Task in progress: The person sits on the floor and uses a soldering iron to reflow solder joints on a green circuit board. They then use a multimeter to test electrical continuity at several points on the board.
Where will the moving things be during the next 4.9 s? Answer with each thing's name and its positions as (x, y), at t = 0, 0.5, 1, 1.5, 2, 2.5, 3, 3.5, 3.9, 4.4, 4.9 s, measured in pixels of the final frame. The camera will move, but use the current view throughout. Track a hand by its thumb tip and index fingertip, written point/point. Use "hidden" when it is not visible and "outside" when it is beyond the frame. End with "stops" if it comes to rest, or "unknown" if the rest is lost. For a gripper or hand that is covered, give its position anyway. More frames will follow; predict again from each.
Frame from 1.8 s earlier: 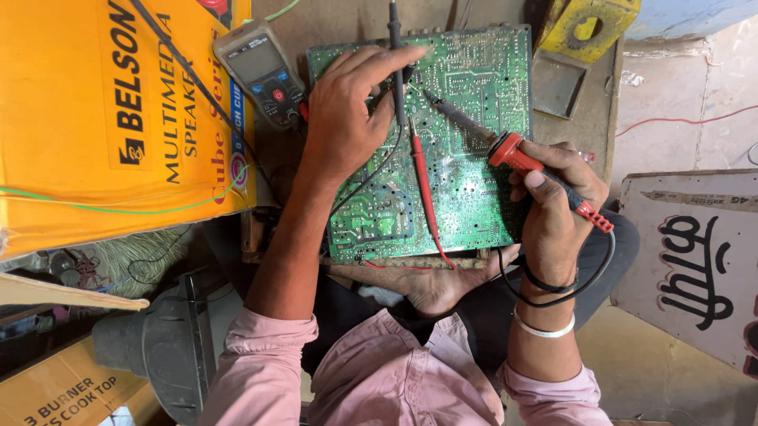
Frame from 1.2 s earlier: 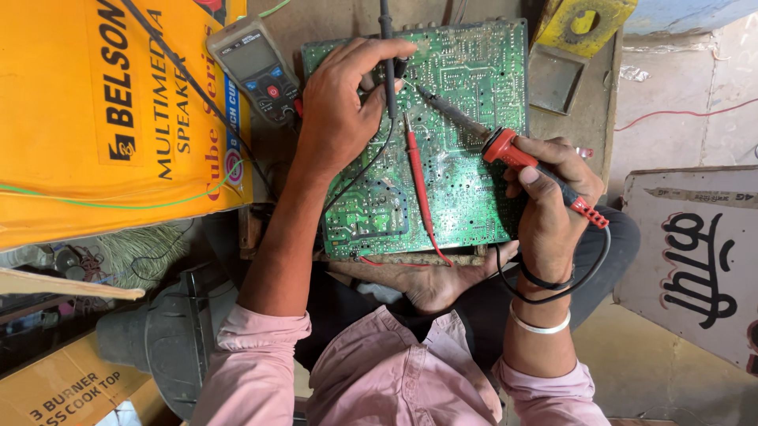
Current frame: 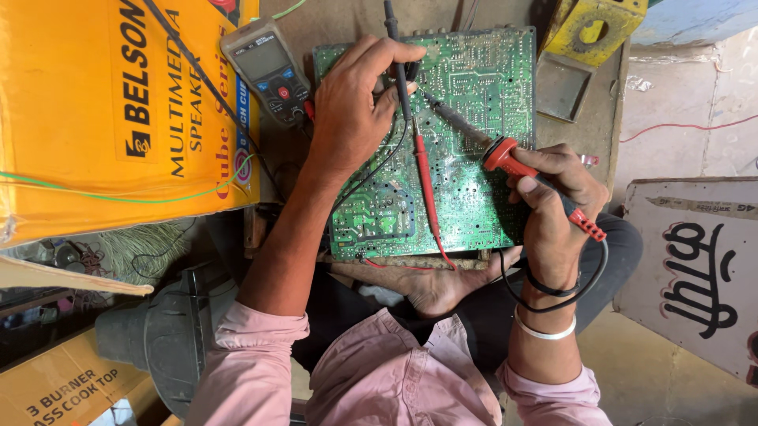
red and black soldering iron: (510, 162) (520, 160) (514, 160) (513, 162) (516, 166) (517, 165) (508, 168) (504, 174) (494, 179) (498, 173) (559, 158)
right hand: (526, 184)/(519, 156) (535, 177)/(528, 151) (529, 178)/(523, 153) (524, 177)/(522, 153) (531, 183)/(527, 157) (532, 183)/(527, 155) (518, 188)/(520, 160) (510, 190)/(518, 164) (494, 195)/(504, 171) (501, 193)/(509, 166) (572, 176)/(571, 153)

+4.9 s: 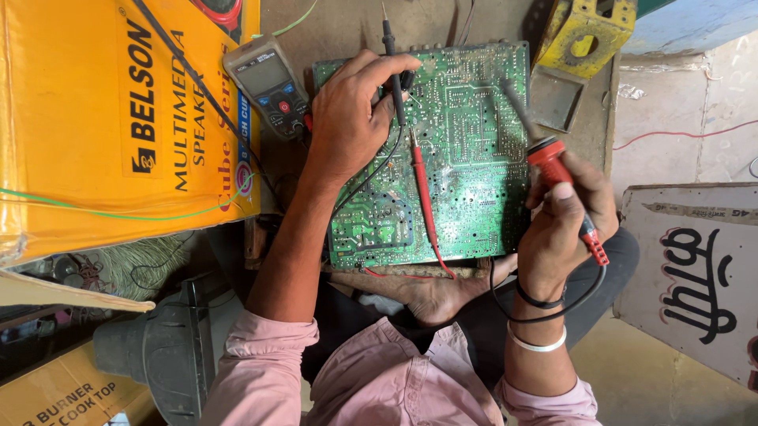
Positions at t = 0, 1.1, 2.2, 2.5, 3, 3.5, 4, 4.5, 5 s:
red and black soldering iron: (552, 167) (613, 147) (597, 114) stops
black multimeter probe: (393, 70) (385, 66) (390, 64) (389, 63) (385, 67) (380, 67) (367, 67) (368, 71) (383, 69)
left hand: (402, 93)/(414, 63) (399, 93)/(405, 57) (406, 83)/(408, 45) (400, 80)/(404, 42) (393, 75)/(400, 40) (389, 73)/(396, 39) (380, 69)/(386, 36) (384, 72)/(390, 37) (414, 91)/(404, 49)
right hand: (565, 185)/(564, 162) (624, 165)/(626, 142) (619, 151)/(626, 141) (555, 180)/(560, 169) (487, 190)/(493, 168) stops

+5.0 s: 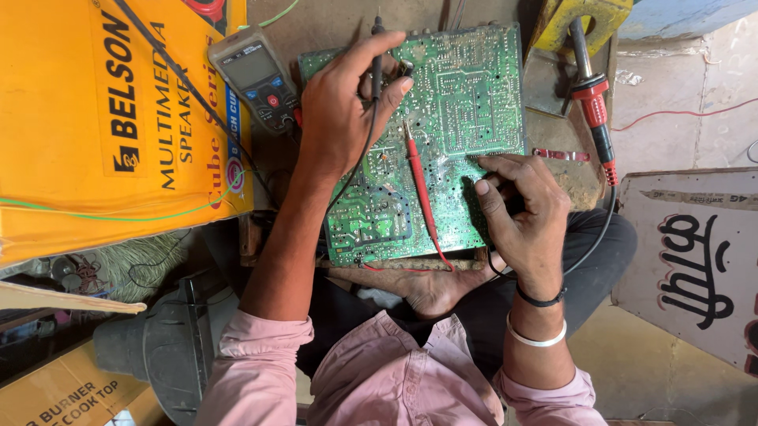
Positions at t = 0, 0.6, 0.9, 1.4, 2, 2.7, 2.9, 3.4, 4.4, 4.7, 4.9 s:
red and black soldering iron: (593, 103) (593, 103) (593, 103) (595, 105) (529, 159) (511, 153) (509, 147) (506, 152) (616, 133) (594, 107) (597, 114)
left hand: (409, 81)/(398, 37) (410, 80)/(409, 52) (408, 83)/(402, 44) (409, 83)/(400, 39) (407, 80)/(409, 49) (405, 82)/(410, 51) (408, 80)/(412, 50) (402, 80)/(408, 48) (410, 82)/(418, 49) (408, 83)/(412, 51) (407, 81)/(411, 47)
right hand: (480, 181)/(487, 161) (479, 182)/(487, 159) (598, 164)/(605, 151) (589, 135)/(618, 123) (541, 183)/(542, 145) (521, 179)/(515, 144) (519, 173)/(510, 144) (520, 179)/(502, 149) (612, 161)/(643, 123) (588, 145)/(639, 106) (586, 150)/(631, 118)

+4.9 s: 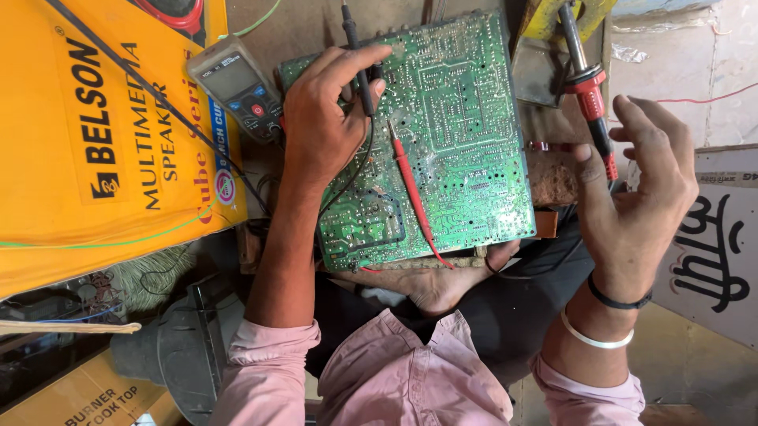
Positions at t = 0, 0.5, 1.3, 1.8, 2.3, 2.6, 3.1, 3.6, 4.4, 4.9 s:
black multimeter probe: (358, 57) (350, 51) (349, 59) (348, 60) (317, 49) (333, 52) (280, 57) (294, 49) (304, 49) (338, 33)
red multimeter probe: (409, 178) (409, 178) (409, 178) (409, 178) (435, 181) (439, 179) (458, 170) (499, 156) (505, 176) (466, 94)
left hand: (385, 82)/(385, 47) (379, 76)/(372, 32) (377, 76)/(373, 43) (372, 75)/(370, 43) (304, 54)/(331, 29) (313, 46)/(336, 34) (265, 44)/(282, 43) (279, 23)/(296, 18) (302, 18)/(334, 60) (339, 26)/(362, 20)
right hand: (573, 143)/(617, 108) (526, 192)/(534, 176) (445, 193)/(447, 184) (434, 204)/(438, 179) (439, 218)/(435, 157) (435, 227)/(434, 182) (477, 202)/(492, 171) (504, 197)/(510, 172) (539, 202)/(521, 161) (471, 136)/(471, 103)

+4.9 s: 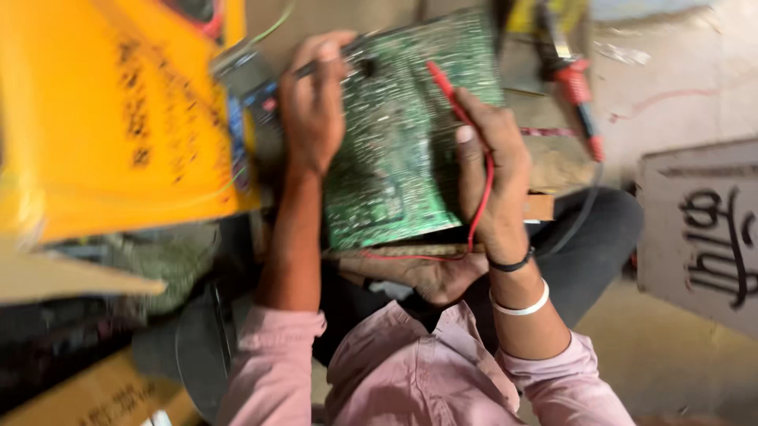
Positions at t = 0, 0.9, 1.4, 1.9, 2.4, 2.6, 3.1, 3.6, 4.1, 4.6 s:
black multimeter probe: (326, 59) (301, 153) (302, 157) (301, 151) (303, 144) stops
red multimeter probe: (451, 95) (380, 133) (384, 132) (452, 129) (480, 170) (499, 185) (491, 191) stops
left hand: (325, 53)/(346, 44) (298, 165)/(302, 141) (302, 165)/(306, 143) (298, 159)/(305, 136) stops
right hand: (460, 133)/(455, 103) (396, 161)/(390, 134) (398, 162)/(393, 132) (462, 150)/(468, 133) (473, 163)/(465, 146) (475, 162)/(479, 149) (464, 173)/(465, 167) (460, 167)/(461, 160) (462, 168)/(462, 161) (462, 173)/(463, 167)

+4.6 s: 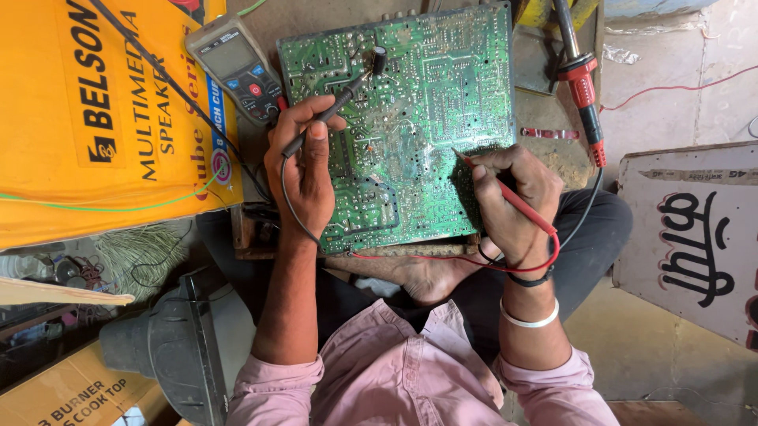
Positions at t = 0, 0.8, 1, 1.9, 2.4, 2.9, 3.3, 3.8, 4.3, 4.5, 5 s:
black multimeter probe: (326, 114) (330, 110) (328, 112) (343, 107) (331, 106) stops
red multimeter probe: (506, 192) (488, 213) (487, 210) (500, 216) (490, 212) (492, 198) (479, 194) (482, 184) (487, 187) (488, 189) (502, 206)
left hand: (317, 125)/(327, 104) (319, 119)/(331, 102) (318, 121)/(329, 101) (333, 116)/(338, 99) (318, 114)/(329, 98) stops
right hand: (481, 170)/(483, 165) (462, 192)/(465, 188) (464, 191)/(466, 188) (478, 205)/(479, 198) (458, 192)/(464, 185) (468, 188)/(483, 173) (467, 192)/(472, 170) (470, 179)/(473, 160) (472, 180)/(475, 163) (474, 181)/(477, 164) (493, 199)/(487, 187)

